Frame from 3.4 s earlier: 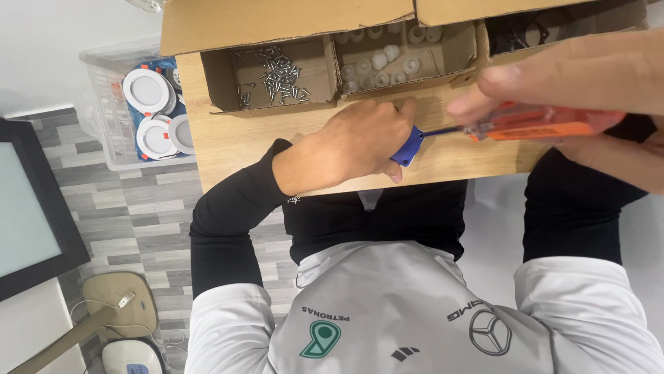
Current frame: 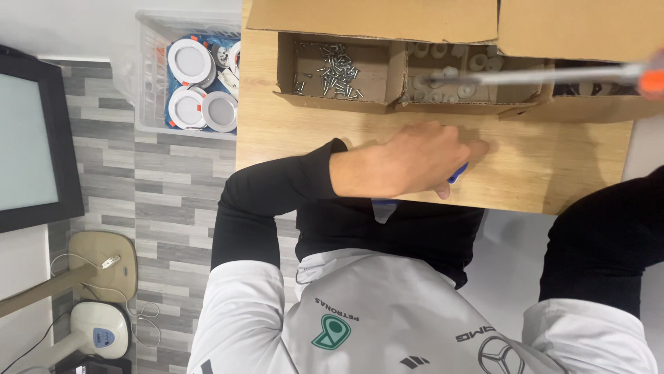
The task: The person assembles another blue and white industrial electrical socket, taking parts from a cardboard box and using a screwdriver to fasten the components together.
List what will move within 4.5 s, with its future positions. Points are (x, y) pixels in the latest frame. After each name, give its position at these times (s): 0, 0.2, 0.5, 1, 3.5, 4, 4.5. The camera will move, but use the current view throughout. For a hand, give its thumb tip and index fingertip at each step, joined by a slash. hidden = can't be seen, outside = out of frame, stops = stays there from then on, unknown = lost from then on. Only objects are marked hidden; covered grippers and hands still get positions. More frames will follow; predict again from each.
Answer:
blue and white industrial socket: (456, 172) hidden hidden hidden (472, 185) (472, 185) (445, 189)
orange-handled screwdriver: hidden (526, 58) (418, 52) (398, 53) hidden hidden (646, 171)
small silver screw: hidden hidden hidden hidden outside (494, 128) (504, 187)
left hand: (444, 203)/(465, 157) (437, 191)/(465, 153) (434, 182)/(455, 158) (436, 183)/(472, 146) outside (517, 109)/(540, 86) (427, 175)/(459, 167)

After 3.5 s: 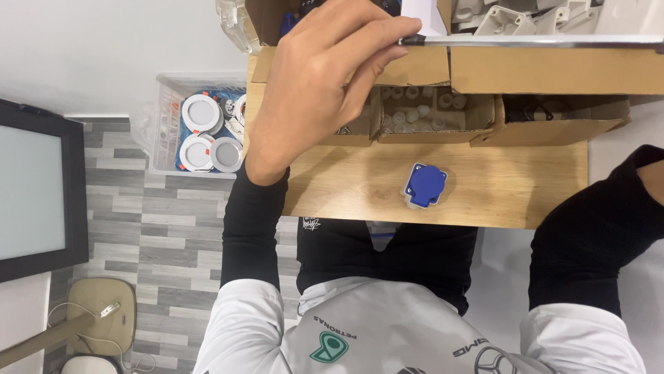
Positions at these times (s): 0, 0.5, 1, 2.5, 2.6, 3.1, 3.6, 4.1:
blue and white industrial socket: (425, 185) (425, 185) (424, 205) (435, 179) (433, 180) stops
orange-handled screwdriver: hidden hidden (585, 176) hidden (525, 136) (522, 159) (509, 150) (524, 149)
small silver screw: (399, 42) (448, 145) (473, 200) hidden (464, 165) (459, 159) (456, 164) (460, 158)
left hand: (398, 41)/(408, 25) (451, 125)/(461, 106) (408, 194)/(434, 186) (445, 212)/(468, 159) (441, 215)/(463, 161) (435, 210)/(454, 171) stops

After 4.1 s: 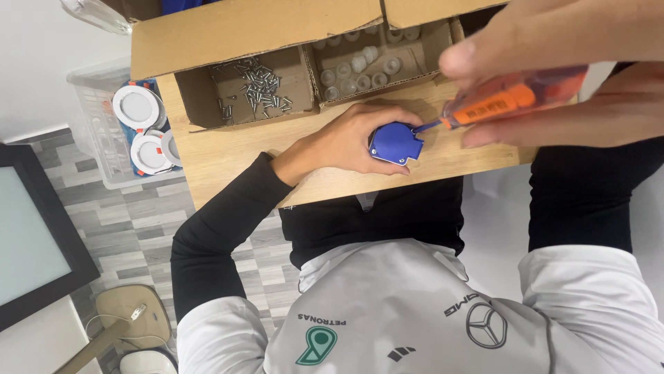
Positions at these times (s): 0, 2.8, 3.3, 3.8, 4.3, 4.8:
orange-handled screwdriver: (493, 104) hidden hidden (482, 108) (472, 127) (486, 144)

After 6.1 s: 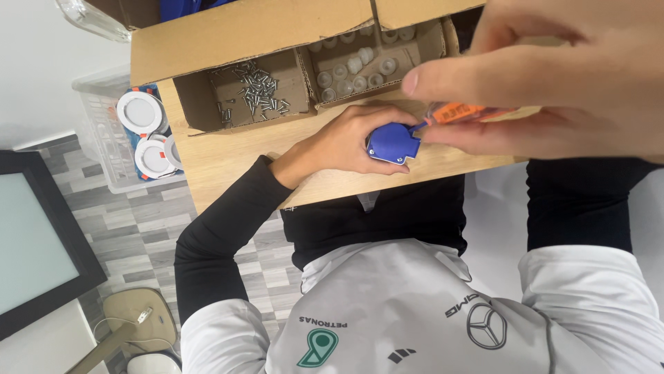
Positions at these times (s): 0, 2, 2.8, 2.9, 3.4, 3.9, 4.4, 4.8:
blue and white industrial socket: (392, 143) outside (332, 43) (336, 40) (376, 11) (367, 33) (342, 27) (367, 9)
orange-handled screwdriver: (456, 113) outside (516, 87) (519, 83) (554, 20) outside (532, 63) outside
left hand: (408, 177)/(415, 126) (270, 15)/outside (342, 124)/outside (344, 135)/outside (360, 81)/(300, 10) (340, 83)/outside (312, 111)/outside (362, 120)/outside
right hand: (441, 136)/(413, 76) outside (402, 106)/outside (421, 99)/outside (396, 67)/outside (517, 105)/outside (401, 108)/outside (404, 71)/outside

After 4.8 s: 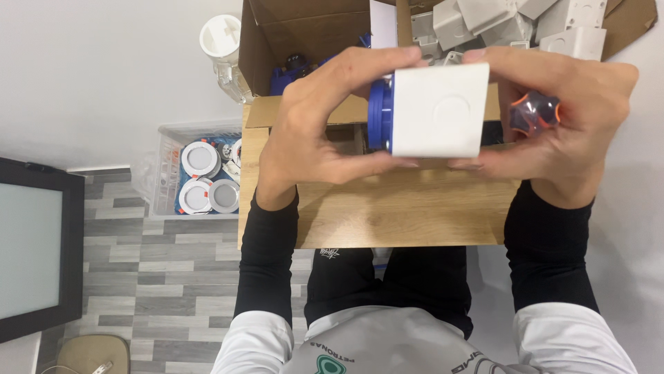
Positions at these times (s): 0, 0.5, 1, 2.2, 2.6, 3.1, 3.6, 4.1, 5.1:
blue and white industrial socket: (428, 111) (401, 106) (424, 104) (421, 85) (420, 88) (409, 97) (421, 101) (413, 100) (403, 104)
orange-handled screwdriver: (533, 113) (496, 129) (507, 122) (501, 113) (497, 116) (484, 121) (495, 132) (484, 143) (479, 149)
left hand: (420, 159)/(407, 58) (384, 105)/(396, 56) (391, 168)/(411, 37) (423, 138)/(393, 39) (422, 136)/(393, 45) (406, 119)/(382, 54) (379, 99)/(410, 45) (408, 149)/(407, 20) (406, 149)/(411, 39)
right hand: (440, 145)/(478, 58) (435, 102)/(465, 48) (435, 146)/(471, 51) (421, 123)/(478, 30) (424, 138)/(476, 39) (427, 109)/(466, 39) (404, 158)/(477, 52) (421, 135)/(463, 76) (433, 152)/(456, 76)

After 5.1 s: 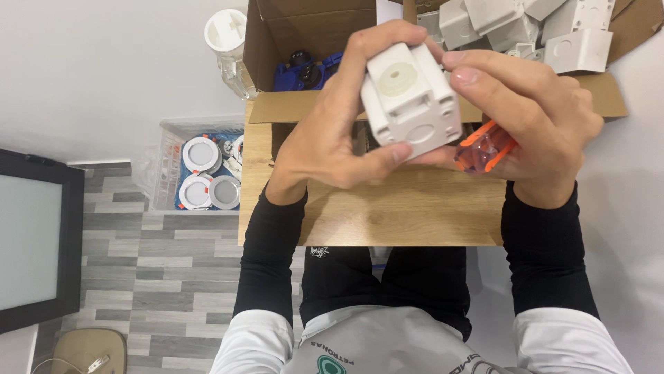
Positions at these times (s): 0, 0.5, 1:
blue and white industrial socket: (410, 101) (383, 88) (266, 163)
orange-handled screwdriver: (485, 148) (481, 131) (388, 214)
left hand: (411, 146)/(419, 35) (408, 141)/(381, 42) (292, 177)/(253, 147)
right hand: (438, 149)/(463, 74) (492, 149)/(494, 132) (399, 222)/(389, 199)

